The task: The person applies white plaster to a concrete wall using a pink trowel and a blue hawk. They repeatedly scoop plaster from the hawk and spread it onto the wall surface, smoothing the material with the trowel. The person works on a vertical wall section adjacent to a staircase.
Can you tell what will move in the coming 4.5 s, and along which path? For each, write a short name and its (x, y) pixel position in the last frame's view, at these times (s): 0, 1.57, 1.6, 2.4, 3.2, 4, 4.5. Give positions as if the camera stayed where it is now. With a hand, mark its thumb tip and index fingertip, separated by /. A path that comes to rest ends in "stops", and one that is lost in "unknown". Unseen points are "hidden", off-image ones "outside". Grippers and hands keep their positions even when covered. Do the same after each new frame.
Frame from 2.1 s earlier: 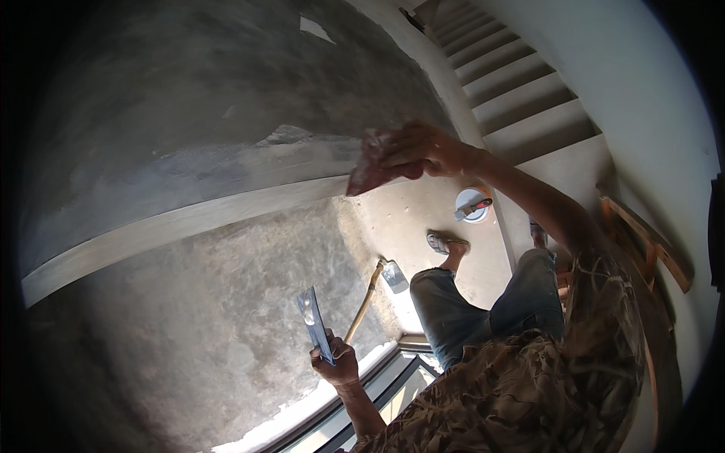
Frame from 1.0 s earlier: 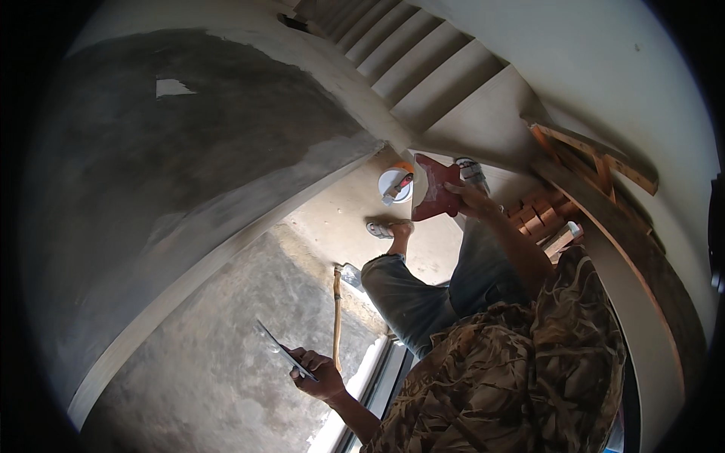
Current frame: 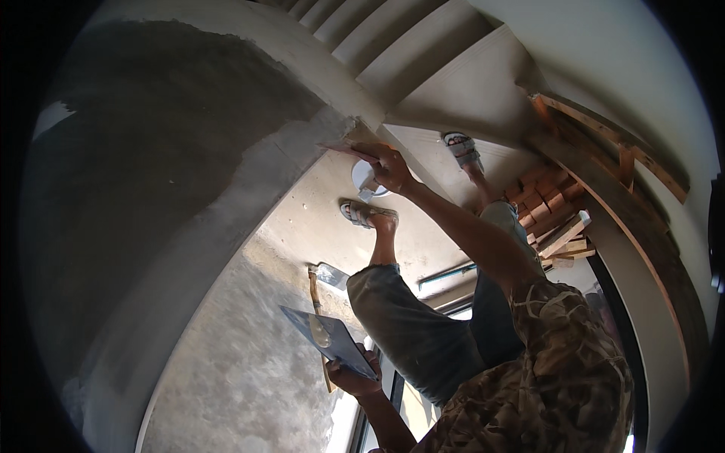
pink plastic trowel: (351, 152) (296, 207) (303, 217) (244, 211) (347, 182) (279, 170) (368, 210)
blue plaster hawk: (328, 340) (327, 363) (330, 369) (319, 386) (318, 383) (316, 374) (313, 402)
left hand: (336, 360)/(339, 356) (334, 381)/(338, 377) (335, 385)/(340, 381) (329, 404)/(332, 401) (329, 402)/(319, 381) (326, 392)/(323, 380) (321, 417)/(323, 408)
right hand: (373, 158)/(357, 146) (341, 224)/(309, 206) (348, 228)/(317, 211) (243, 200)/(255, 181) (371, 188)/(354, 177) (283, 161)/(286, 150) (387, 205)/(383, 188)

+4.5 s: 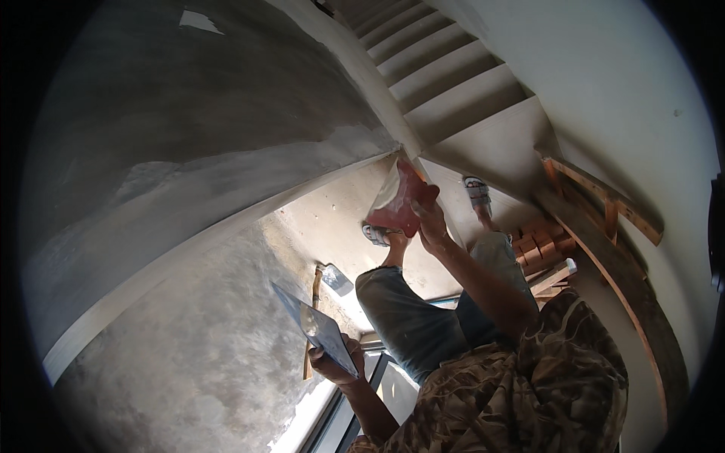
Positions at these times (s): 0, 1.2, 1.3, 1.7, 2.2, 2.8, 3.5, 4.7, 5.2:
pink plastic trowel: (400, 198) (463, 186) (447, 193) (469, 230) (475, 279) outside hidden hidden hidden
blue plaster hawk: (316, 327) (283, 382) (281, 386) (271, 403) (262, 420) (267, 428) (273, 389) (286, 416) (286, 420)
left hand: (317, 344)/(322, 335) (301, 402)/(290, 391) (304, 404)/(295, 394) (303, 416)/(293, 405) (311, 430)/(287, 409) (334, 436)/(311, 415) (329, 401)/(298, 378) (341, 429)/(298, 414) (339, 433)/(297, 414)
right hand: (415, 197)/(415, 187) (484, 173)/(469, 175) (479, 176)/(463, 179) (516, 221)/(488, 209) (522, 273)/(503, 260) outside unknown

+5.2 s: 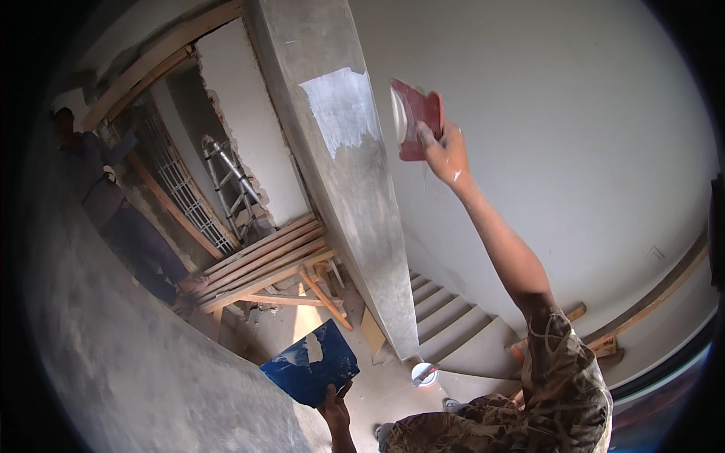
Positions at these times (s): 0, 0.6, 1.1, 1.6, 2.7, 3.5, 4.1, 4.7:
pink plastic trowel: (416, 117) (343, 158) (397, 159) (345, 114) (369, 218) (381, 225) (381, 224) (401, 265)
blue plaster hawk: (312, 364) (279, 354) (303, 360) (314, 353) (301, 358) stops
left hand: (331, 386)/(311, 375) (295, 377)/(284, 364) (314, 381)/(301, 369) (326, 377)/(313, 362) (314, 380)/(304, 365) (311, 379)/(300, 365) (310, 376)/(302, 362) (306, 376)/(298, 362)
right hand: (421, 127)/(420, 127) (384, 165)/(361, 144) (433, 173)/(404, 159) (380, 147)/(352, 125) (393, 240)/(383, 214) (404, 244)/(383, 228) (388, 252)/(387, 227) (417, 281)/(404, 265)

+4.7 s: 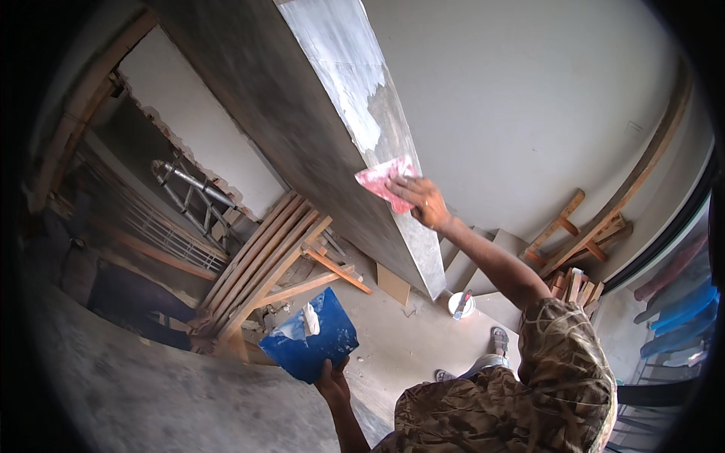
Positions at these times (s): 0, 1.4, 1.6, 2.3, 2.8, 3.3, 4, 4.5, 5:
pink plastic trowel: (386, 182) (396, 216) (421, 19) (382, 115) outside (396, 145) outside (340, 0) (365, 56)
blue plaster hawk: (312, 336) (353, 292) (348, 308) (356, 324) (357, 314) (343, 321) (347, 348) (362, 380) (363, 369)
left hand: (328, 361)/(314, 348) (365, 320)/(360, 315) (372, 329)/(364, 325) (384, 339)/(370, 338) (384, 327)/(370, 326) (370, 335)/(353, 333) (377, 357)/(358, 357) (399, 383)/(376, 385) (400, 375)/(377, 377)
right hand: (412, 196)/(390, 180) (423, 194)/(410, 188) (441, 41)/(432, 32) (404, 122)/(380, 110) outside (417, 155)/(397, 146) outside (357, 2)/outside (379, 58)/(369, 59)

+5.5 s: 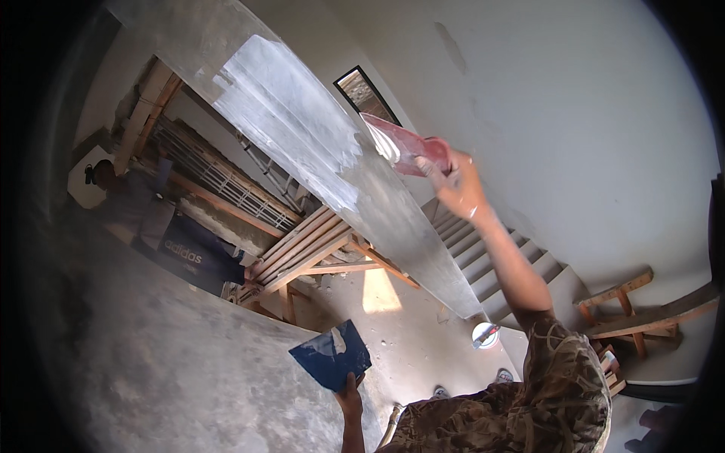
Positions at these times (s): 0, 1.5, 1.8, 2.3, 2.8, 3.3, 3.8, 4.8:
pink plastic trowel: (403, 147) (354, 150) (313, 143) (407, 233) (401, 67) (360, 76) (398, 137) (376, 187)
blue plaster hawk: (332, 356) (325, 301) (320, 307) (327, 311) (317, 316) (322, 335) (325, 338) (324, 305)
left hand: (351, 375)/(337, 365) (333, 325)/(329, 313) (329, 329)/(325, 318) (337, 334)/(334, 324) (328, 339)/(320, 328) (336, 356)/(324, 345) (339, 360)/(326, 348) (330, 327)/(327, 317)
right hand: (417, 166)/(416, 153) (367, 188)/(355, 160) (349, 167)/(309, 146) (428, 248)/(403, 232) (416, 73)/(419, 64) (377, 75)/(372, 69) (414, 139)/(408, 137) (379, 225)/(383, 198)

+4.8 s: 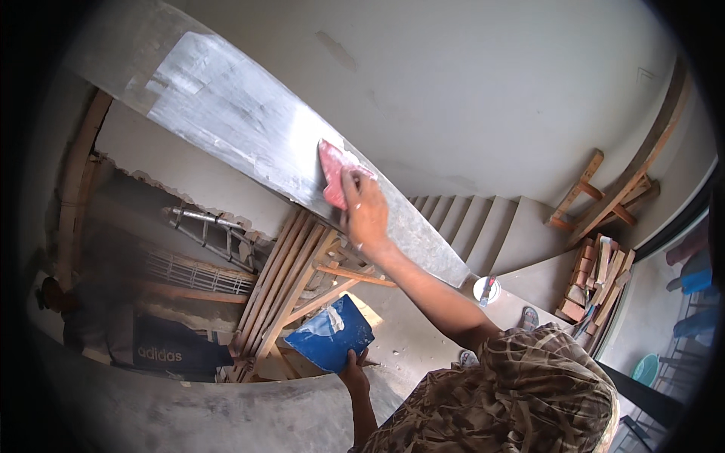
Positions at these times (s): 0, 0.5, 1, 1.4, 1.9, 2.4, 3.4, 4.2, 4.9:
pink plastic trowel: (338, 172) (388, 197) (358, 180) (359, 168) (342, 195) (362, 210) (398, 197) (370, 174) (352, 248)
blue plaster hawk: (332, 334) (316, 333) (319, 334) (317, 344) (325, 333) (330, 329) (325, 336) (319, 340) (316, 344)
left hand: (350, 353)/(341, 345) (333, 350)/(324, 342) (336, 351)/(330, 342) (331, 363)/(327, 355) (342, 351)/(334, 342) (346, 347)/(336, 338) (341, 353)/(334, 345) (336, 356)/(330, 347) (332, 361)/(323, 353)
right hand: (356, 209)/(349, 179) (392, 192)/(403, 189) (366, 198)/(366, 186) (374, 199)/(368, 176) (367, 213)/(356, 192) (378, 233)/(372, 210) (410, 214)/(408, 193) (380, 166)/(382, 164) (377, 268)/(366, 245)

